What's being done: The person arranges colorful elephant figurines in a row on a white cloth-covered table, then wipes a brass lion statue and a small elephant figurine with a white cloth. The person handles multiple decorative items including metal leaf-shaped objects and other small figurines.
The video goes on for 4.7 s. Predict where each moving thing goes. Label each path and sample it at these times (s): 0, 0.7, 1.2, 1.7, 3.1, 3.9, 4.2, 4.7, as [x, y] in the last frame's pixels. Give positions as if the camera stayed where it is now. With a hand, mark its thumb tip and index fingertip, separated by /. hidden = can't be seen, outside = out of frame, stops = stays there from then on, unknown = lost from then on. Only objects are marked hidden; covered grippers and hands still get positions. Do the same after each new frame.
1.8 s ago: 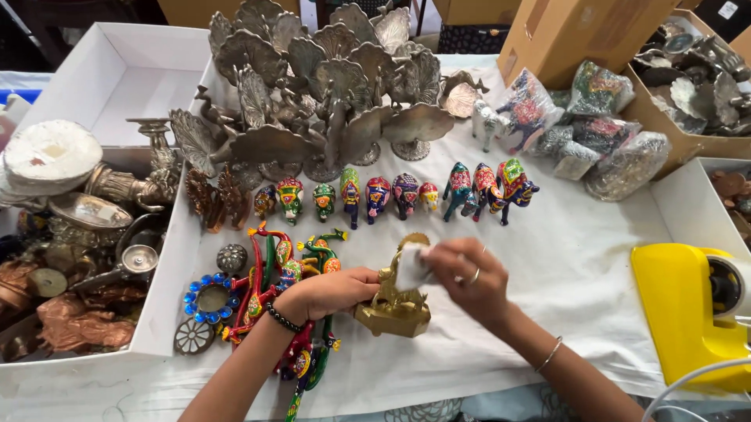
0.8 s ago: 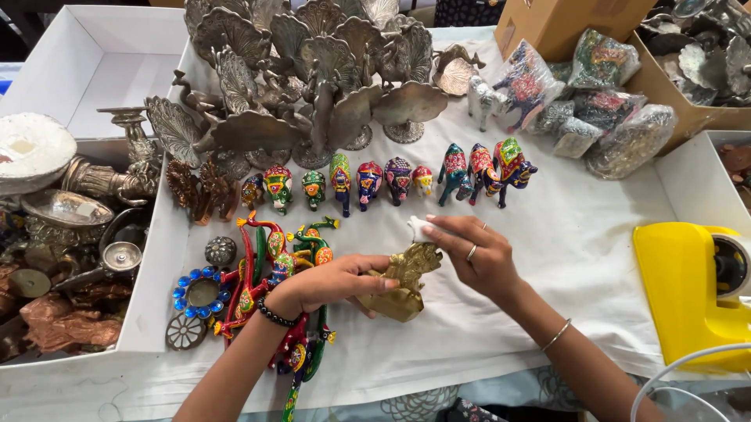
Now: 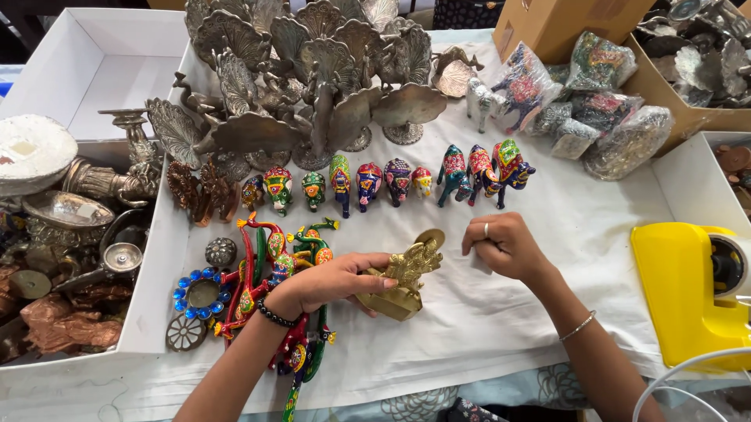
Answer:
small white wiping cloth: [481, 258] [485, 239] [419, 233] [421, 242] [419, 248] [378, 294] [413, 309] [393, 305]
left hand: [391, 284]/[409, 270] [393, 281]/[409, 271] [388, 312]/[408, 267] [386, 317]/[404, 277] [389, 315]/[406, 273] [379, 323]/[409, 266] [378, 334]/[409, 276] [377, 334]/[408, 275]
right hand: [486, 246]/[459, 239] [495, 233]/[467, 229] [429, 256]/[419, 248] [426, 263]/[418, 256] [426, 270]/[419, 259] [397, 315]/[379, 301] [430, 322]/[414, 315] [420, 322]/[391, 313]

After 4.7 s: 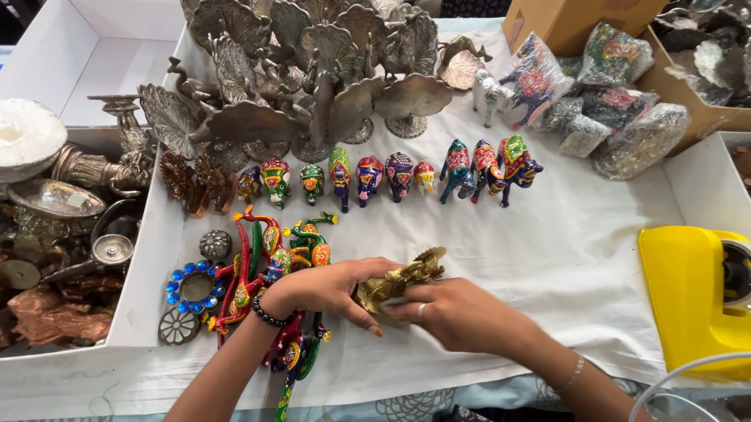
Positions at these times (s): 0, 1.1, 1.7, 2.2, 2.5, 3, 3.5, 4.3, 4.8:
brass statue: [399, 282] [400, 315] [403, 320] [409, 315] [413, 323] [407, 320] [409, 298] stops
small white wiping cloth: [393, 305] [448, 252] [414, 277] [417, 273] [390, 279] [398, 273] [477, 239] [388, 318] [393, 338]
left hand: [376, 335]/[410, 275] [366, 340]/[424, 273] [377, 331]/[419, 240] [377, 333]/[423, 253] [379, 331]/[412, 231] [378, 324]/[411, 229] [381, 327]/[415, 262] [377, 329]/[414, 279] [373, 326]/[416, 274]
right hand: [420, 323]/[390, 313] [456, 261]/[459, 239] [426, 312]/[416, 307] [434, 282]/[417, 276] [409, 298]/[383, 300] [412, 299]/[387, 292] [489, 248]/[476, 239] [423, 338]/[389, 322] [423, 349]/[384, 328]

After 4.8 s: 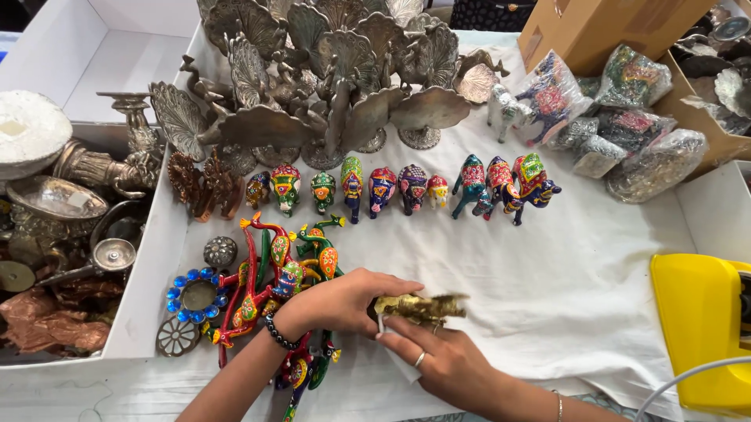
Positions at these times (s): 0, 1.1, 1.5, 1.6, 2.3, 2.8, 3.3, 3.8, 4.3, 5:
brass statue: [418, 308] [413, 315] [416, 317] [415, 316] [421, 304] [426, 304] [439, 308] [437, 306] [425, 316] [422, 313]
small white wiping cloth: [399, 351] [408, 337] [412, 344] [413, 346] [423, 362] [418, 356] [414, 353] [424, 342] [449, 293] [459, 282]
left hand: [378, 338]/[425, 286] [379, 336]/[428, 288] [386, 344]/[425, 293] [387, 344]/[425, 292] [392, 345]/[418, 293] [393, 340]/[422, 291] [392, 348]/[442, 270] [397, 341]/[435, 263] [393, 336]/[418, 283] [391, 333]/[431, 249]
right hand: [428, 363]/[390, 340] [418, 381]/[407, 359] [453, 367]/[456, 359] [449, 368]/[453, 359] [435, 380]/[406, 348] [437, 376]/[406, 335] [427, 365]/[406, 322] [445, 364]/[409, 327] [457, 311]/[438, 294] [474, 293]/[444, 296]

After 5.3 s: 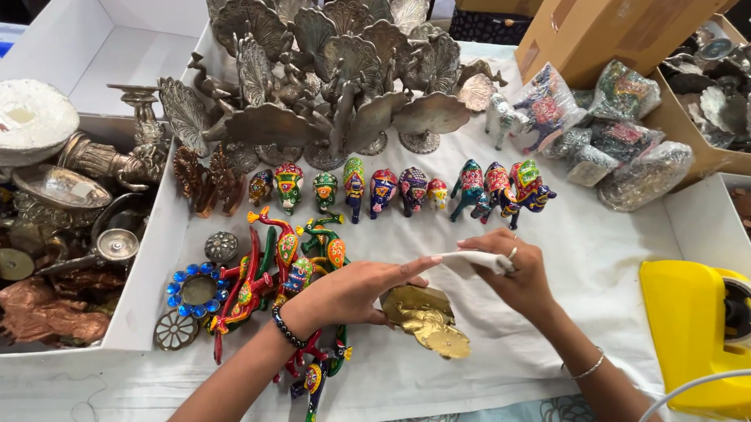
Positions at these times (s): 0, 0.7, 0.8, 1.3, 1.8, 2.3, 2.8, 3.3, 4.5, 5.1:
brass statue: [424, 319] [435, 292] [433, 286] [436, 294] [456, 299] [570, 264] [572, 196] [574, 194] [603, 202] [697, 211]
small white wiping cloth: [472, 263] [477, 290] [476, 288] [475, 296] [495, 274] [650, 262] [603, 182] [623, 203] [652, 200] [736, 209]
left hand: [397, 330]/[440, 253] [409, 327]/[420, 272] [413, 322]/[414, 276] [416, 323]/[409, 290] [419, 333]/[425, 290] [421, 323]/[438, 266] [417, 316]/[425, 298] stops
right hand: [467, 268]/[461, 253] [468, 285]/[461, 284] [464, 284]/[459, 286] [476, 285]/[468, 276] [479, 266]/[470, 268] [610, 244]/[615, 241] [579, 168]/[606, 190] [613, 172]/[608, 188] [640, 177]/[641, 185] [738, 192]/[743, 194]

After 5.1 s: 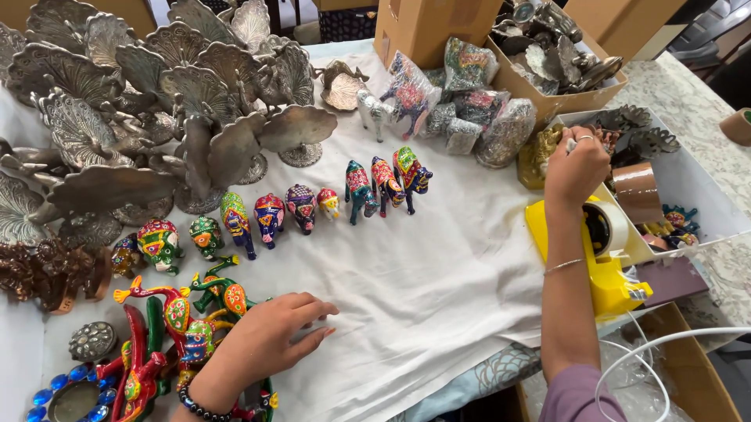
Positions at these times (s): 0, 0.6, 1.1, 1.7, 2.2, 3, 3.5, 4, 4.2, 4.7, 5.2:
small white wiping cloth: [571, 145] [546, 173] hidden hidden hidden [363, 271] [353, 290] [343, 310] [347, 267] [338, 264] [341, 282]
small red painted elephant figurine: [227, 420] [227, 420] [227, 420] [227, 420] [227, 420] [302, 349] [304, 366] [315, 297] [310, 299] [314, 287] [333, 279]
left hand: [326, 335]/[333, 315] [322, 328]/[329, 313] [285, 284]/[312, 282] [264, 282]/[316, 292] [155, 264]/[244, 249] [291, 281]/[323, 273] [285, 275]/[317, 266] [285, 272]/[317, 270] [289, 274]/[321, 268] [308, 294]/[322, 271] [297, 284]/[321, 282]
right hand: [568, 130]/[573, 131] [562, 158]/[560, 144] [367, 309]/[360, 309] outside outside/[244, 421] [350, 293]/[341, 262] [317, 376]/[283, 382] [343, 288]/[315, 281] [361, 258]/[342, 237] [377, 283]/[371, 236] [334, 293]/[309, 264]

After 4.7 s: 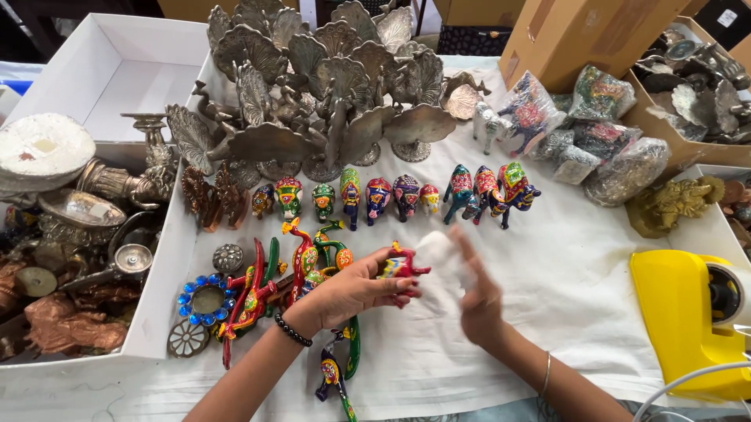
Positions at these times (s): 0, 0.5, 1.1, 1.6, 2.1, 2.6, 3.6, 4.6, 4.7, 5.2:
small white wiping cloth: [438, 254] [432, 273] [427, 292] [408, 247] [422, 283] [446, 277] [416, 269] [421, 269] stops
small red painted elephant figurine: [400, 273] [418, 271] [420, 261] [398, 269] [414, 298] [428, 279] [404, 270] stops
left hand: [400, 275]/[413, 260] [392, 264]/[411, 269] [396, 264]/[402, 276] [394, 263]/[404, 268] [413, 296]/[406, 293] [420, 298]/[413, 282] [401, 277]/[397, 258] [402, 277]/[402, 246] [401, 277]/[403, 249] [409, 286]/[403, 257]
right hand: [471, 282]/[475, 237] [418, 283]/[403, 251] [416, 279]/[411, 245] [398, 306]/[392, 263] [411, 314]/[402, 251] [433, 301]/[411, 245] [421, 291]/[409, 256] [424, 283]/[417, 262] [422, 284]/[415, 263] [420, 280]/[414, 255]

